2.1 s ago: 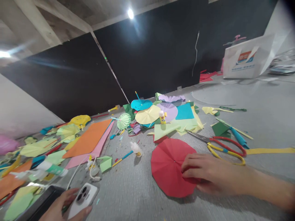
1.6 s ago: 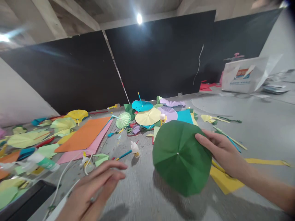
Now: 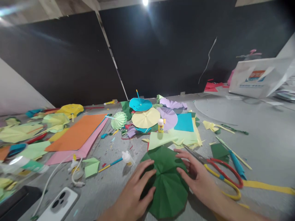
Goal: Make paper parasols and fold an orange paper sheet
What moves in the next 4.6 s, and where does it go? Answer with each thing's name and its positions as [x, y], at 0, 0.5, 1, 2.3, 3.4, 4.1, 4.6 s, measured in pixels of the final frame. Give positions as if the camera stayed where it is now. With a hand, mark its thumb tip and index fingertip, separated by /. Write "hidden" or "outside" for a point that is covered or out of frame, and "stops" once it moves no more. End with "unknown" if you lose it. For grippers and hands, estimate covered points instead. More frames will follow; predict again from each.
red and dark green pleated paper disc: [165, 180] [163, 178] [159, 195] [157, 191] [158, 185] [160, 188] [161, 191]
left hand: [151, 186]/[158, 173] [141, 178]/[137, 158] [142, 180]/[148, 172] [136, 172]/[147, 171] [139, 185]/[142, 178] [144, 189]/[148, 174] [143, 197]/[147, 195]
right hand: [178, 166]/[176, 158] [187, 169]/[184, 163] [187, 181]/[182, 175] [177, 196]/[164, 190] [183, 166]/[181, 157] [178, 183]/[170, 171] [178, 181]/[172, 171]

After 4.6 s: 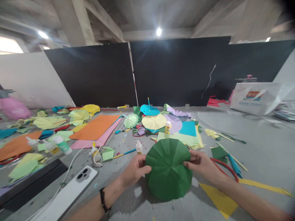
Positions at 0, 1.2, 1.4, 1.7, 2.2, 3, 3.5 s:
red and dark green pleated paper disc: [169, 169] [171, 167] [171, 166] [173, 169] [167, 159] [173, 163] [171, 165]
teal and lilac paper parasol: [150, 110] [150, 110] [150, 110] [150, 110] [150, 110] [140, 109] [139, 107]
left hand: [156, 169]/[158, 170] [160, 171]/[161, 171] [161, 172]/[162, 171] [163, 173]/[163, 173] [160, 166]/[159, 167] [161, 179]/[164, 162] [159, 175]/[162, 173]
right hand: [182, 163]/[177, 157] [185, 158]/[187, 157] [186, 157]/[187, 157] [186, 156]/[187, 157] [185, 154]/[187, 147] [139, 120]/[139, 116] [141, 115]/[141, 112]

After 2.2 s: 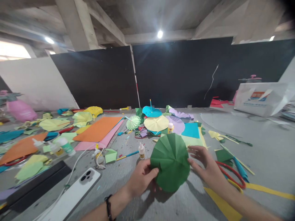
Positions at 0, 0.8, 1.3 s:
red and dark green pleated paper disc: [171, 162] [176, 166] [174, 168]
teal and lilac paper parasol: [152, 112] [142, 111] [141, 109]
left hand: [163, 169]/[162, 170] [164, 183]/[167, 165] [162, 179]/[165, 176]
right hand: [189, 157]/[190, 150] [141, 121]/[142, 118] [143, 117]/[143, 114]

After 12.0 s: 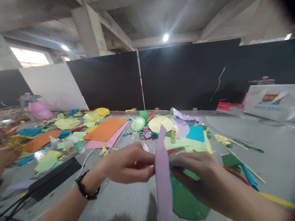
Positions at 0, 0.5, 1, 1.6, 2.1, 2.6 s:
teal and lilac paper parasol: [163, 172] [161, 166] [152, 160] [167, 171] [181, 176] [183, 159]
left hand: [154, 175]/[143, 177] [158, 158]/[141, 160] [160, 149]/[141, 153] [170, 163]/[156, 171] [169, 165]/[159, 172] [168, 147]/[171, 148]
right hand: [170, 169]/[161, 170] [179, 164]/[175, 172] [182, 160]/[178, 165] [176, 164]/[172, 173] [183, 171]/[184, 184] [183, 155]/[177, 158]

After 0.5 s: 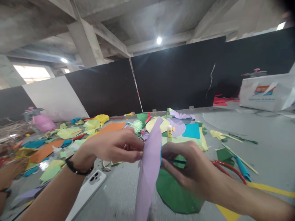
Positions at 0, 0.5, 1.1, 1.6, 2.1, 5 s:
teal and lilac paper parasol: [150, 165] [139, 160] [155, 169] [169, 173] [172, 157] [159, 113]
left hand: [142, 157]/[126, 160] [142, 148]/[125, 153] [151, 160]/[142, 169] [153, 162]/[146, 169] [153, 146]/[156, 147] unknown
right hand: [160, 160]/[156, 168] [163, 156]/[160, 161] [159, 160]/[156, 169] [168, 168]/[167, 178] [165, 152]/[162, 155] [181, 211]/[170, 174]

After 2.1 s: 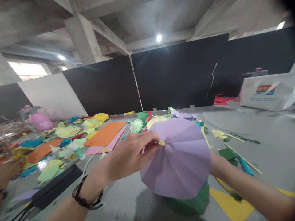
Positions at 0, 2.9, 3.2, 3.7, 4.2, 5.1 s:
teal and lilac paper parasol: [175, 157] [160, 112] stops
small mint and light blue paper parasol: [136, 126] [136, 126] [136, 126] [139, 119] [179, 175] [187, 176]
right hand: [171, 154]/[167, 157] [186, 213]/[173, 175] [176, 195]/[169, 169] [182, 190]/[172, 165] [199, 181]/[193, 172] [197, 172]/[193, 173]

